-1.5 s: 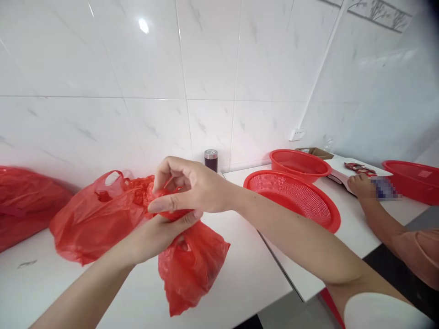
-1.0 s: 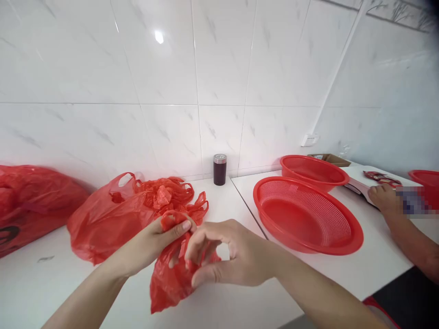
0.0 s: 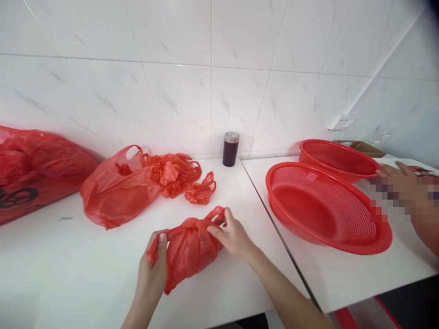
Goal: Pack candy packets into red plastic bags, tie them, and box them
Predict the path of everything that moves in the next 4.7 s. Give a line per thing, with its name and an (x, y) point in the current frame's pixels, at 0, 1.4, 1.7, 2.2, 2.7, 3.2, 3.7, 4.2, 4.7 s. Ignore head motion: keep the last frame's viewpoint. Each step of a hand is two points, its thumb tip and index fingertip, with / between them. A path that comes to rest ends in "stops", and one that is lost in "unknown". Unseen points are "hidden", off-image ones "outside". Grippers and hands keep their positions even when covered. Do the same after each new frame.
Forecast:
red plastic bag with candy: (190, 248) (205, 243) (206, 240) (207, 239) (203, 239) (189, 253) outside (7, 276) (7, 276)
red plastic bag: (200, 191) (200, 191) (200, 191) (200, 191) (200, 191) (200, 191) (195, 195) (190, 236) (196, 218)
left hand: (166, 235)/(172, 244) (187, 221)/(193, 221) (181, 227)/(189, 220) (183, 225)/(189, 220) (159, 224)/(159, 232) (189, 228)/(190, 231) outside (188, 222)/(186, 212) (172, 215)/(168, 220)
right hand: (218, 221)/(223, 221) (221, 224)/(226, 225) (227, 223)/(232, 224) (228, 227)/(231, 225) (231, 219)/(243, 223) (245, 212)/(245, 216) (207, 204)/(207, 193) (212, 223)/(209, 223) (249, 224)/(247, 226)

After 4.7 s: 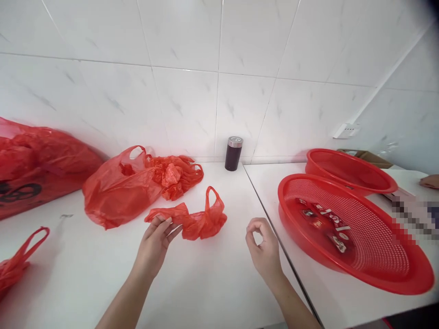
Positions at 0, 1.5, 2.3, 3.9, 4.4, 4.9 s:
red plastic bag: (198, 222) (197, 226) (209, 239) hidden hidden (254, 282)
handful of candy packets: (324, 224) (324, 224) (324, 224) (324, 224) (324, 224) (297, 217)
left hand: (173, 218)/(169, 221) (165, 240)/(163, 237) (208, 223)/(206, 219) unknown
right hand: (251, 231)/(249, 233) (245, 229)/(228, 209) (229, 238)/(218, 230) (274, 209)/(271, 194) unknown

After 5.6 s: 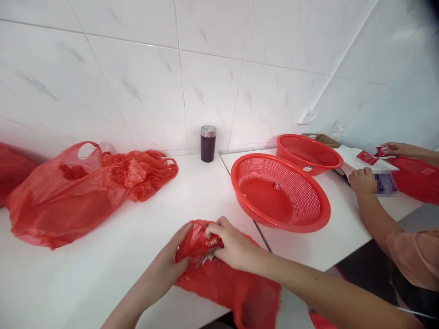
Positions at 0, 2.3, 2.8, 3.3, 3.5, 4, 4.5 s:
red plastic bag: (226, 277) (191, 254) (191, 271) (177, 257) (164, 252) (162, 236) (169, 228)
handful of candy packets: (209, 249) (183, 247) hidden hidden hidden hidden hidden
left hand: (189, 255)/(192, 222) (55, 258)/(78, 255) (93, 305)/(104, 269) unknown
right hand: (218, 252)/(209, 244) (264, 164)/(255, 161) (247, 169)/(237, 171) (249, 149)/(239, 160) (203, 156)/(201, 154) (165, 181)/(168, 182) (167, 187)/(160, 181)

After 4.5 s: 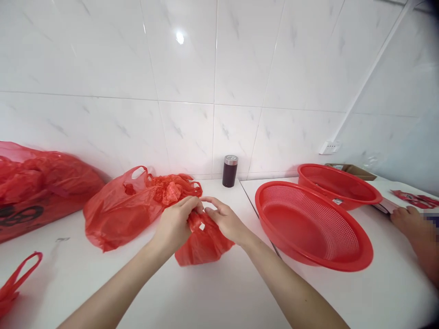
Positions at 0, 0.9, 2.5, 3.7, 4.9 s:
red plastic bag: (204, 241) (207, 250) (207, 245) outside hidden
left hand: (189, 219)/(200, 218) (183, 238)/(189, 243) (186, 229)/(187, 225) outside (193, 242)/(194, 242)
right hand: (205, 205)/(198, 200) (235, 209)/(231, 212) (236, 216)/(232, 217) (230, 219)/(232, 222) (213, 248)/(211, 238)

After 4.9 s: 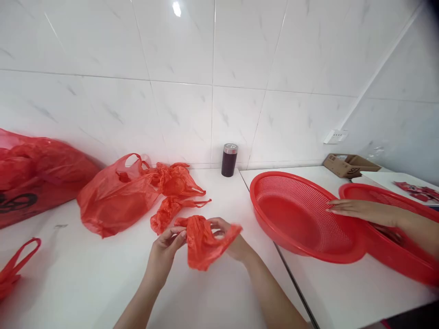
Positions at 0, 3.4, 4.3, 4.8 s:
red plastic bag: (204, 241) (262, 299) (254, 291) (256, 292)
handful of dark red candy packets: hidden (274, 222) (289, 207) (244, 273)
left hand: (188, 232)/(189, 231) (203, 297)/(223, 258) (210, 278)/(222, 241) (215, 268)/(224, 230)
right hand: (208, 238)/(206, 228) (269, 236)/(268, 213) (279, 208)/(277, 202) (256, 270)/(235, 267)

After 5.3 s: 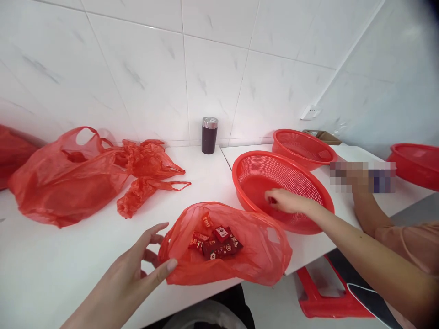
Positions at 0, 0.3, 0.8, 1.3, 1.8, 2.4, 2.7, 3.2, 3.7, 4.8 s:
red plastic bag: (226, 247) (225, 257) (195, 264) (174, 258) (147, 239) (155, 232) (172, 230) (152, 251) (171, 244) (170, 228)
handful of dark red candy packets: (216, 241) (216, 241) (209, 255) hidden hidden hidden hidden hidden hidden hidden
small silvery candy packet: (270, 199) (222, 222) hidden hidden hidden hidden hidden hidden hidden hidden
left hand: (172, 259)/(167, 230) (172, 255)/(167, 267) unknown
right hand: (269, 203)/(269, 205) (231, 220)/(220, 206) (292, 213)/(281, 195) (273, 142)/(275, 131) (155, 162)/(154, 145) (179, 178)/(165, 172) (173, 196)/(160, 196) (209, 201)/(209, 212) (187, 204)/(185, 207) (208, 190)/(204, 196)

